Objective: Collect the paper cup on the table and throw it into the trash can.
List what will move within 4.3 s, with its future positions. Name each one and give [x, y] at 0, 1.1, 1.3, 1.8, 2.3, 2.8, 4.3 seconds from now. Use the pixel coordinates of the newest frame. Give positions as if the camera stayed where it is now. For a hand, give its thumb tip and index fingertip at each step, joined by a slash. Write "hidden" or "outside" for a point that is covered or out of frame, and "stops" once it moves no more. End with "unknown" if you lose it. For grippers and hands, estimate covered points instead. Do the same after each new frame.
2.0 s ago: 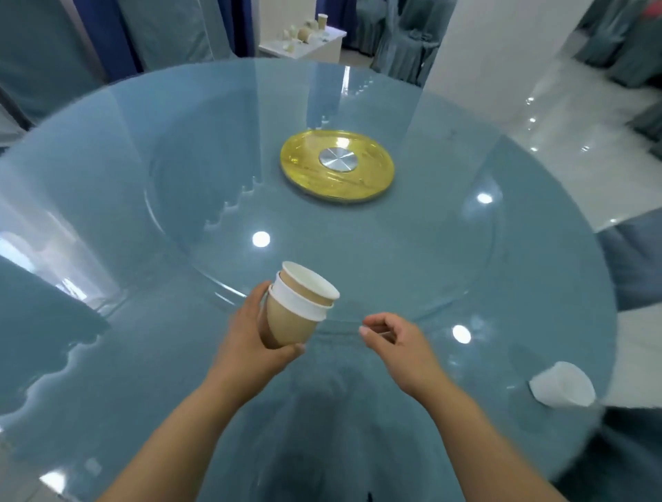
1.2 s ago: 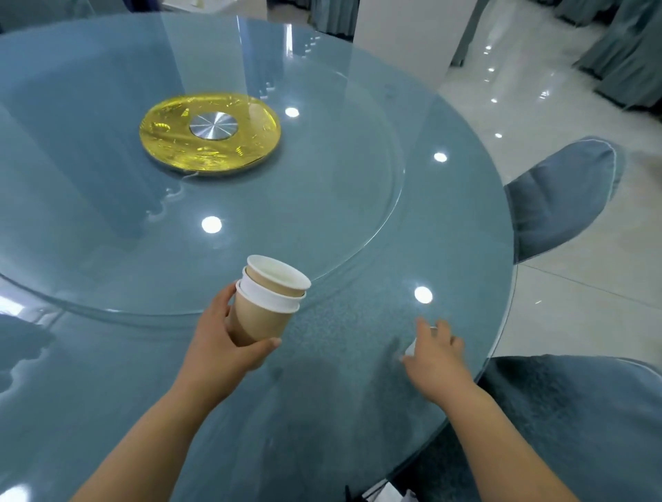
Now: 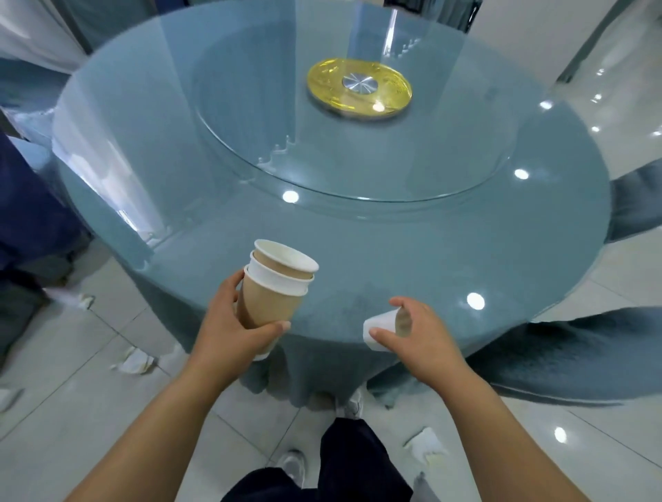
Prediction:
stack of brown and white paper cups: [275, 287] outside outside outside outside outside outside
white paper cup: [386, 329] outside outside outside outside outside outside
left hand: [288, 320]/[252, 264] outside outside outside outside outside outside
right hand: [374, 327]/[388, 295] outside outside outside outside outside outside

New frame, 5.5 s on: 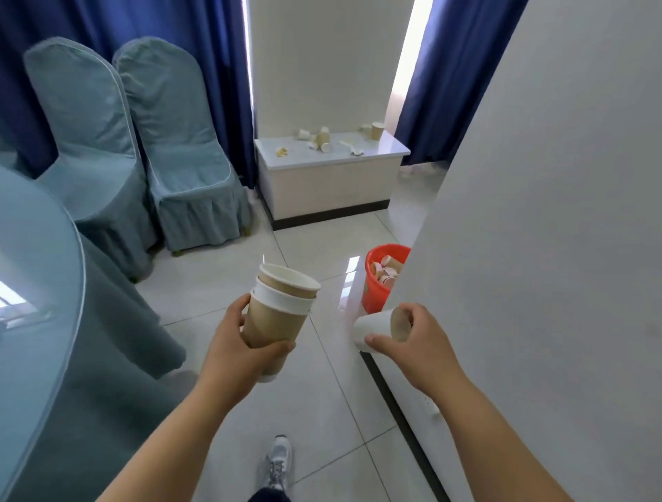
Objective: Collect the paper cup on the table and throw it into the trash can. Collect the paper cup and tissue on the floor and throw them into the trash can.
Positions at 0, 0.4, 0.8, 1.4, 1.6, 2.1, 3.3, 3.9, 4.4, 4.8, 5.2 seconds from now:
stack of brown and white paper cups: [277, 311] [290, 261] [307, 238] [359, 257] [378, 264] [404, 284] [404, 284] [404, 284] [404, 284] hidden hidden
white paper cup: [381, 329] [355, 268] [367, 247] [392, 262] [403, 264] [393, 282] [389, 267] [389, 267] hidden hidden hidden
left hand: [292, 340]/[257, 293] [296, 225]/[278, 195] [320, 187]/[310, 165] [368, 188]/[368, 178] [383, 188]/[388, 182] [398, 195]/[402, 194] [408, 180]/[411, 181] [384, 198]/[390, 201] [346, 240]/[352, 245] [293, 319]/[300, 329] outside
right hand: [367, 336]/[396, 302] [336, 215]/[357, 203] [357, 194]/[369, 182] [389, 189]/[401, 189] [399, 181]/[416, 192] [405, 201]/[421, 209] [417, 189]/[421, 198] [391, 191]/[394, 201] [319, 243]/[319, 254] [226, 329]/[219, 355] outside

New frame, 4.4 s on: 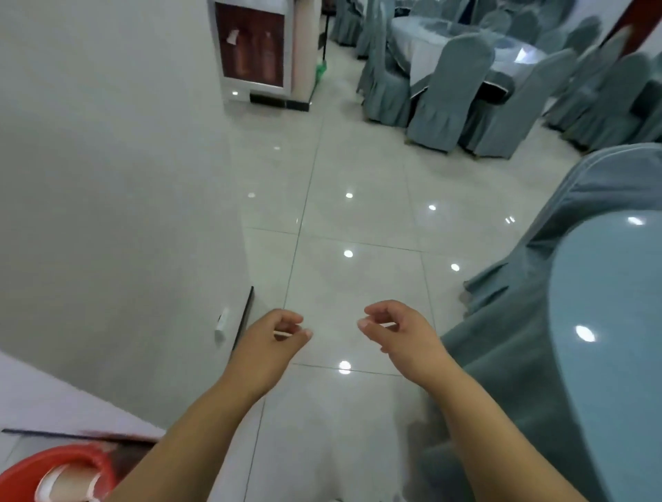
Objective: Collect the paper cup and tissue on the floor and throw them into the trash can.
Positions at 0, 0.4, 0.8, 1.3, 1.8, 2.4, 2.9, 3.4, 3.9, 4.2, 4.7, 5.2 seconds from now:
left hand: [309, 327]/[304, 320] [419, 242]/[415, 236] [431, 167]/[430, 164] [460, 138]/[460, 136] [505, 100]/[502, 102] [545, 80]/[546, 79] [604, 96]/[605, 95] [645, 119]/[647, 119] outside outside outside outside
right hand: [358, 318]/[362, 310] [470, 252]/[470, 249] [476, 179]/[480, 179] [503, 153]/[506, 155] [535, 121]/[538, 122] [570, 93]/[574, 93] [622, 103]/[626, 105] [658, 129]/[660, 134] outside outside outside outside

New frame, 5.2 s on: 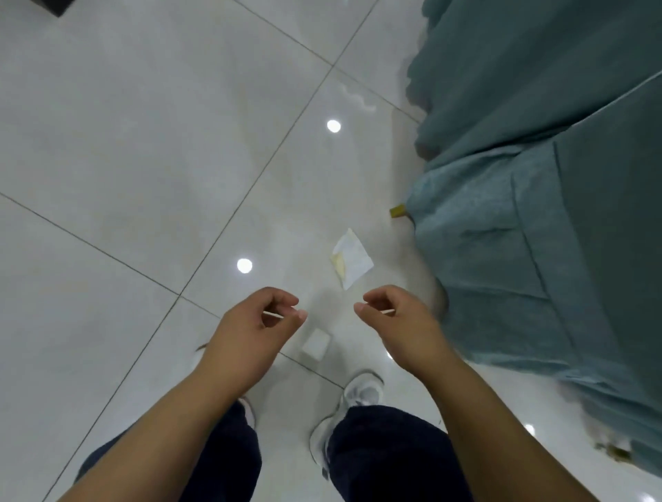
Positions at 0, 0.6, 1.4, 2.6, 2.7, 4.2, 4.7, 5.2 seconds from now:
small white cup: [316, 344] [316, 344] [316, 344] [308, 242] [298, 229] hidden hidden hidden
flat yellow-stained tissue: [351, 259] [351, 259] [352, 287] [362, 228] [360, 216] hidden hidden outside
left hand: [304, 308]/[302, 303] [322, 276]/[326, 260] [302, 319]/[330, 310] [308, 255]/[309, 230] [302, 245]/[298, 215] unknown
right hand: [358, 300]/[363, 293] [348, 285]/[353, 267] [356, 289]/[357, 285] [350, 226]/[358, 223] [350, 214]/[356, 214] unknown

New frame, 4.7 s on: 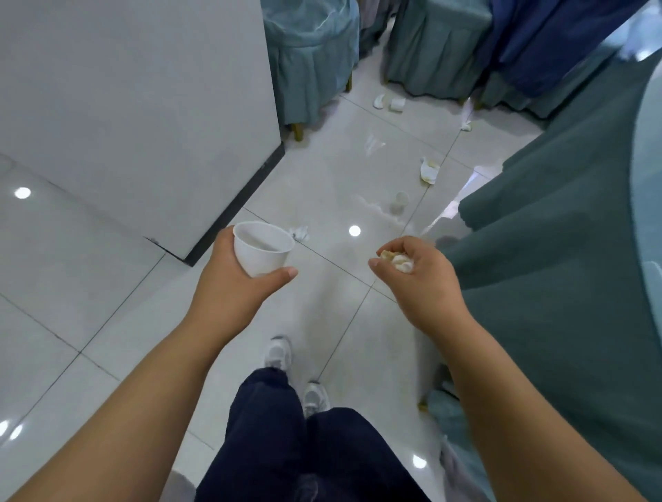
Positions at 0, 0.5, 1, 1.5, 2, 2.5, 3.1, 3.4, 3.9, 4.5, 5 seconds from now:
small white cup: [262, 249] [246, 139] [276, 145] [291, 207] [275, 203] [278, 205] [316, 171] [347, 151] [395, 105] [440, 145] [411, 188]
flat yellow-stained tissue: [398, 261] [346, 151] [331, 162] [329, 207] [309, 222] hidden hidden hidden hidden hidden hidden
crumpled white tissue: [300, 234] [300, 234] [300, 234] [300, 234] [300, 234] [297, 235] [347, 170] [376, 147] [416, 125] [456, 167] [447, 168]
left hand: [294, 264]/[255, 227] [270, 160]/[241, 131] [292, 159]/[269, 142] [303, 216]/[283, 206] [284, 212]/[271, 197] [286, 214]/[275, 199] [324, 179]/[313, 165] [355, 159]/[343, 147] [404, 111]/[392, 97] [438, 156]/[441, 143] [404, 196]/[415, 189]
right hand: [372, 255]/[380, 256] [331, 152]/[336, 150] [320, 163]/[323, 165] [323, 210]/[324, 210] [307, 223]/[301, 216] [307, 239]/[296, 235] [341, 175]/[345, 169] [371, 149]/[374, 141] [409, 124]/[413, 121] [449, 165]/[455, 164] [441, 164]/[446, 165]

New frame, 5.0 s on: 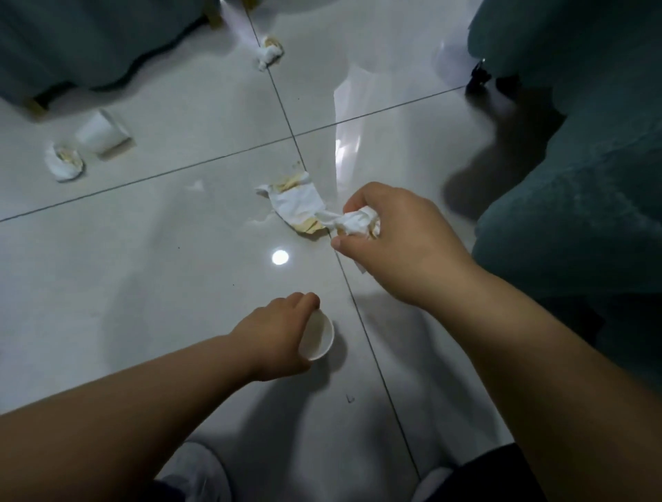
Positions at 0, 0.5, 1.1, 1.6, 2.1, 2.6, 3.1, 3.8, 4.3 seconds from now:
small white cup: [316, 334] [324, 337] [278, 285] [179, 176] [179, 145] [131, 173] [137, 165] outside outside
crumpled white tissue: [355, 221] [344, 241] [335, 204] [241, 218] [215, 156] hidden hidden hidden hidden
small white cup: [320, 339] [324, 341] [282, 291] [204, 187] [209, 157] [158, 185] [156, 181] outside [1, 142]
large tissue with brown-stained edges: [297, 203] [297, 203] [297, 203] [297, 203] [297, 203] [297, 203] [269, 200] [195, 53] [186, 107]
left hand: [318, 362]/[321, 306] [322, 363]/[328, 309] [283, 317]/[276, 255] [167, 203]/[160, 127] [162, 177]/[164, 109] [134, 201]/[117, 137] [148, 188]/[127, 130] [1, 65]/outside [7, 130]/outside
right hand: [328, 231]/[340, 212] [322, 242]/[332, 213] [334, 221]/[347, 206] [291, 246]/[307, 213] [283, 184]/[298, 162] [298, 214]/[297, 197] [285, 208]/[272, 196] [199, 62]/[195, 44] [173, 110]/[174, 100]

